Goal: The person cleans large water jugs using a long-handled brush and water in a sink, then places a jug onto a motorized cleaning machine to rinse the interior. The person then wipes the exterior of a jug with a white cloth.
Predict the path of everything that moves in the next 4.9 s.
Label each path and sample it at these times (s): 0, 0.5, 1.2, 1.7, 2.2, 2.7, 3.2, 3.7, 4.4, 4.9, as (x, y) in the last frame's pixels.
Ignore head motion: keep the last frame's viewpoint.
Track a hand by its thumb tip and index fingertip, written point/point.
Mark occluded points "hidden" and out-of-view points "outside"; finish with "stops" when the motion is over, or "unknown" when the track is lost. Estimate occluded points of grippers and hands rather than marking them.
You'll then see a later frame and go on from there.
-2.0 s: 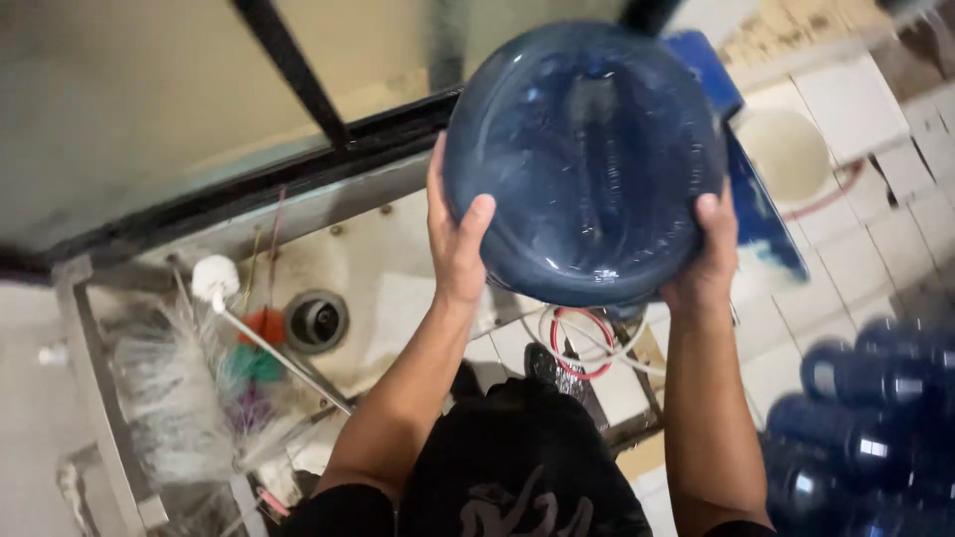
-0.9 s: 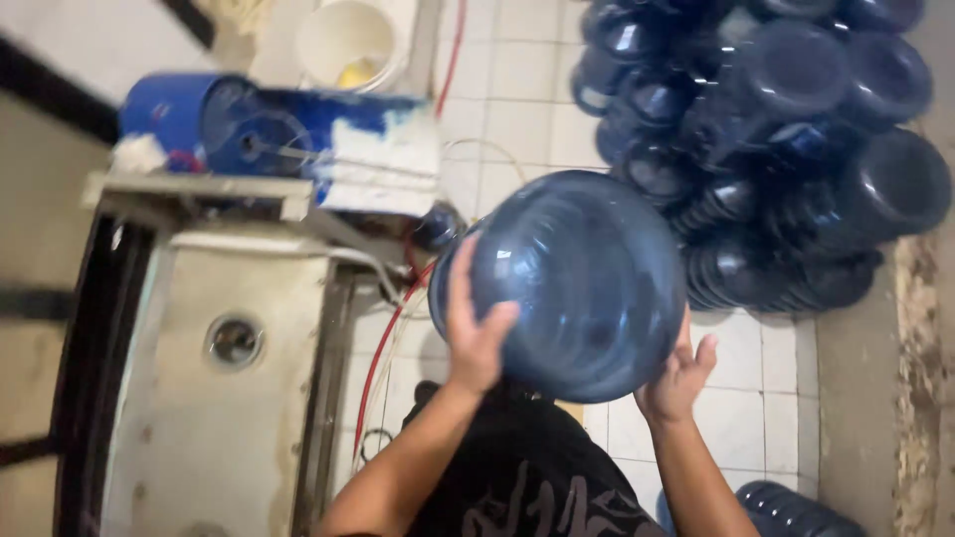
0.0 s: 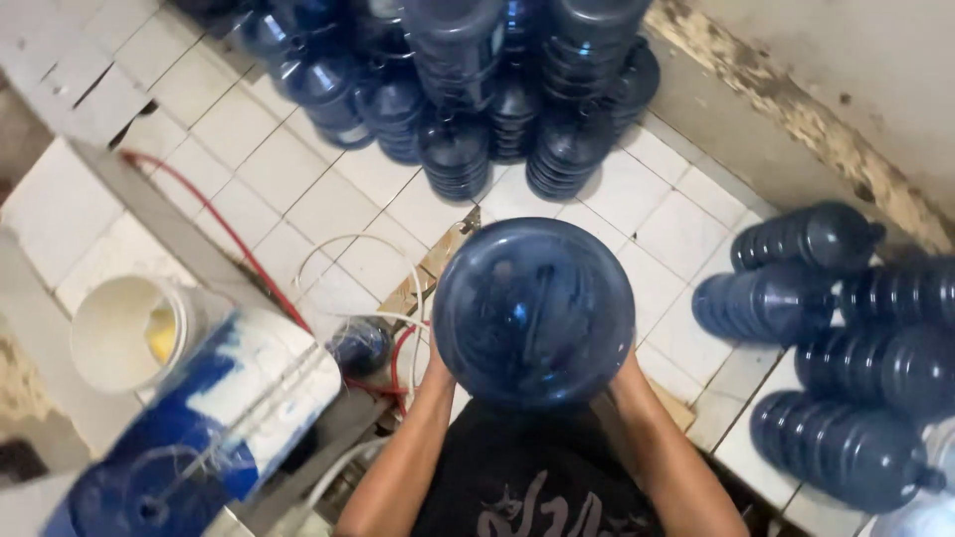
large blue water jug: (533, 313) (596, 302) (593, 285) (558, 251) (611, 290) (575, 364) (579, 356) (632, 362) (511, 307) (516, 352)
left hand: (464, 302)/(466, 279) (498, 252)/(523, 243) (492, 245)/(523, 241) (491, 258)/(527, 259) (523, 258)/(551, 269) (541, 306)/(566, 322) (538, 296)/(564, 312) (533, 243)/(544, 255) (452, 252)/(481, 241) (356, 324)/(394, 301)
right hand: (647, 284)/(616, 272) (646, 285)/(620, 276) (662, 290)/(639, 284) (669, 313)/(643, 303) (673, 321)/(649, 310) (683, 345)/(657, 330) (695, 326)/(666, 314) (708, 317)/(674, 305) (588, 259)/(558, 262) (540, 316)/(523, 319)

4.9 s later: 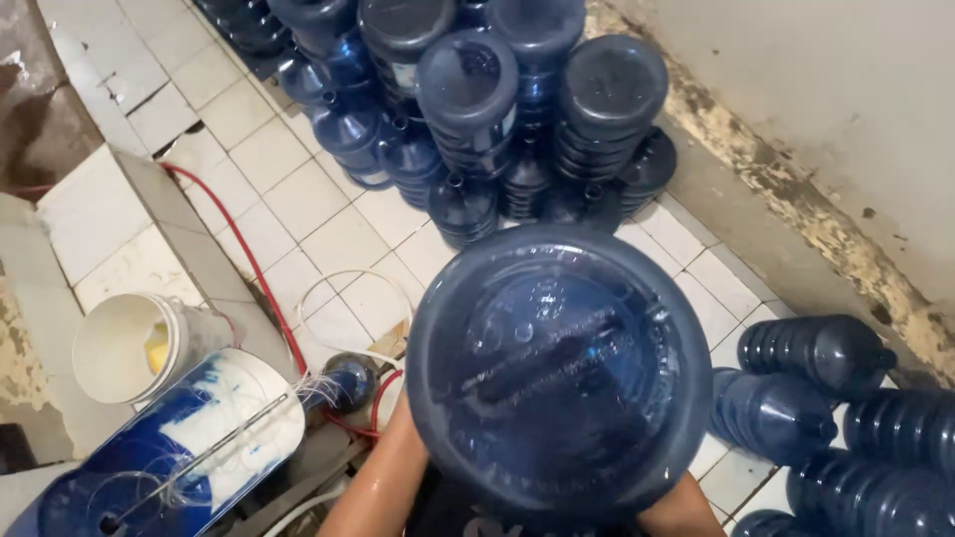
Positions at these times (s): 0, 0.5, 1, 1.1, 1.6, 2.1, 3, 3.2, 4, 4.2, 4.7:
large blue water jug: (558, 376) (496, 359) (470, 352) (464, 353) (457, 317) (454, 263) (475, 223) stops
large blue water jug with label: (768, 415) (768, 415) (768, 415) (768, 415) (768, 415) (768, 415) (768, 415) (768, 415) (768, 415) (768, 415) outside
left hand: (416, 328)/(454, 307) (346, 347)/(378, 341) (369, 346)/(379, 349) (360, 354)/(369, 354) (392, 393)/(405, 392) (376, 407)/(389, 406) (489, 337)/(495, 323) (589, 409)/(597, 390) outside outside outside
right hand: (594, 341)/(573, 342) (648, 346)/(645, 340) (540, 364)/(572, 343) (493, 360)/(516, 338) (448, 328)/(455, 309) (449, 283)/(445, 265) (603, 374)/(615, 367) (701, 523)/(711, 518) outside outside outside

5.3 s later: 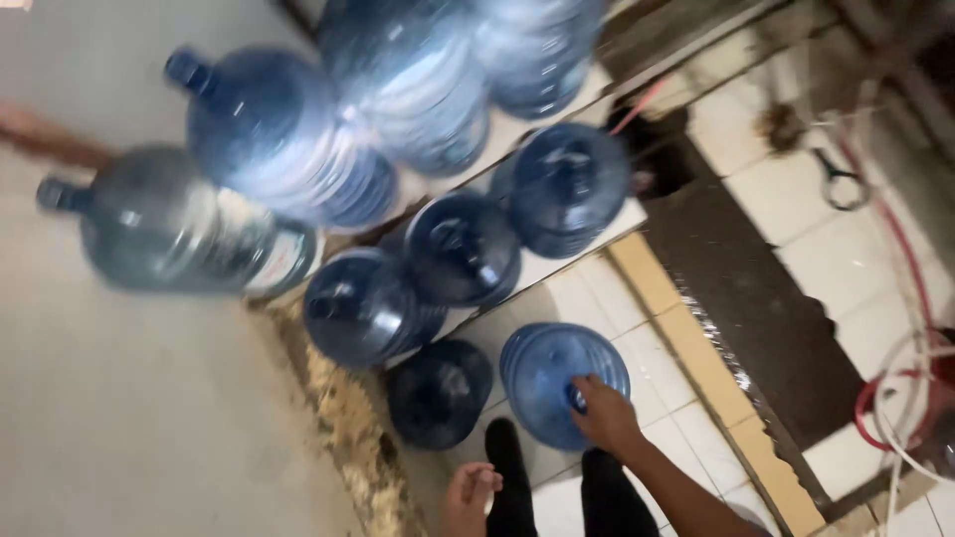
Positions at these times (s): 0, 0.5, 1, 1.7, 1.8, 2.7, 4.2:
large blue water jug with label: (564, 385) outside outside outside outside outside outside
left hand: (487, 469)/(491, 465) (475, 401)/(473, 389) (652, 341)/(700, 345) outside outside outside outside
right hand: (573, 412)/(573, 381) outside outside outside outside outside outside

